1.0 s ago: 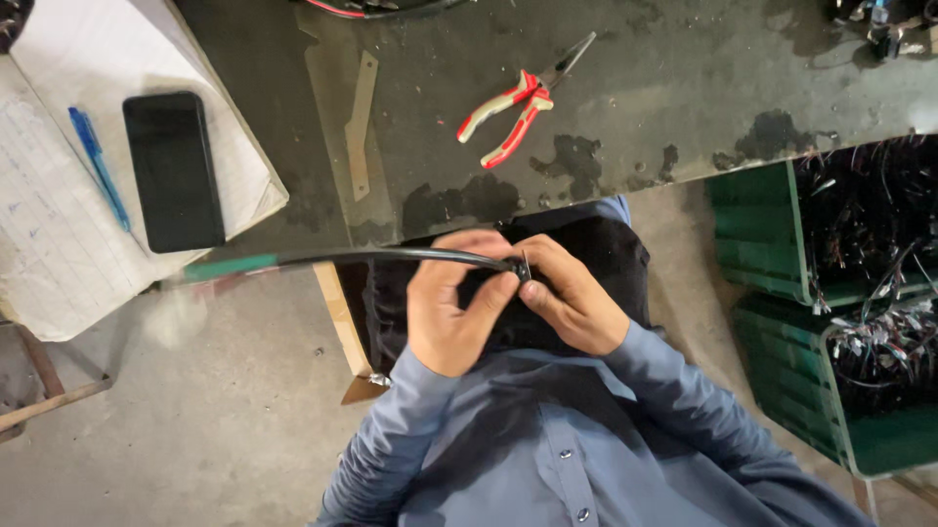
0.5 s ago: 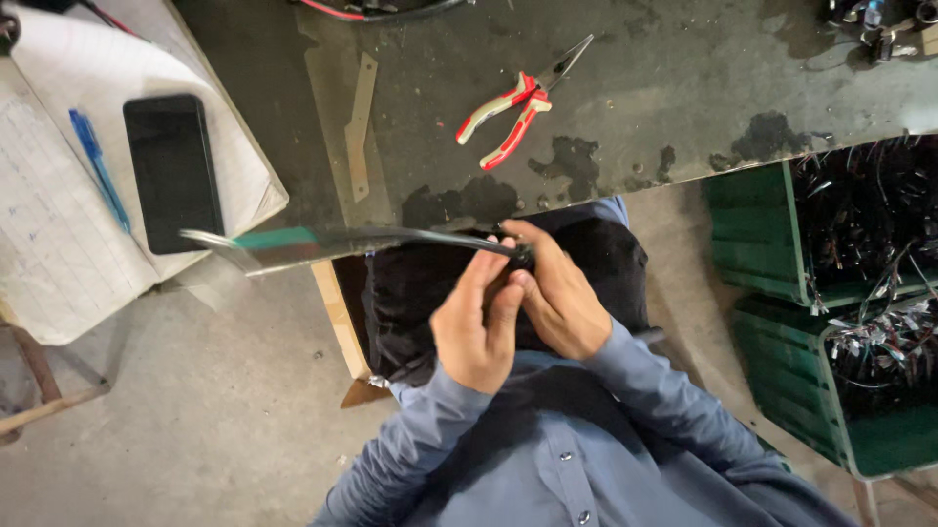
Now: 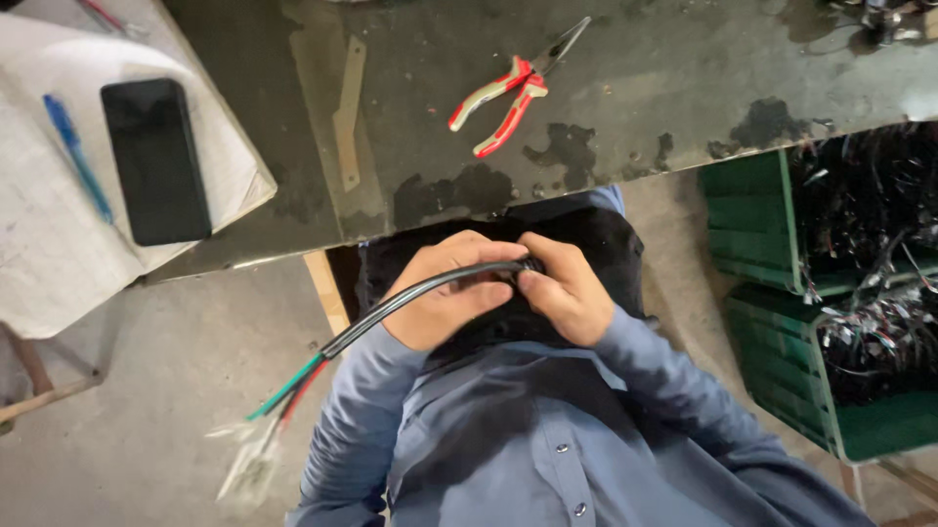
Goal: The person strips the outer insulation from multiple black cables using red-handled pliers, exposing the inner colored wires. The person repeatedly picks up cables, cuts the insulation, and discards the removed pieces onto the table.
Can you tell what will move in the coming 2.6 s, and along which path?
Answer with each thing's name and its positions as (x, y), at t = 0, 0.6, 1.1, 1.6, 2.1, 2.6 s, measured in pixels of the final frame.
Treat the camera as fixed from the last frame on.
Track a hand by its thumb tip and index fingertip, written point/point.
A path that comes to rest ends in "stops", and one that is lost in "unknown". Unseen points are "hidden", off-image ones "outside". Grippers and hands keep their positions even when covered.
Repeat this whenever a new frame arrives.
black cable with colored wires and white connectors: (387, 307) (604, 135) (442, 164) (451, 172) (451, 174) (432, 210)
red-handled pliers: (520, 85) (538, 88) (535, 271) (500, 271) stops
left hand: (510, 289)/(518, 264) (554, 124)/(520, 65) (545, 283)/(541, 251) (495, 292)/(489, 264) (508, 284)/(495, 268) (523, 281)/(509, 256)
right hand: (523, 283)/(523, 278) (601, 237)/(594, 212) (574, 292)/(550, 245) (534, 259)/(535, 228) (543, 258)/(537, 231) (529, 281)/(535, 256)

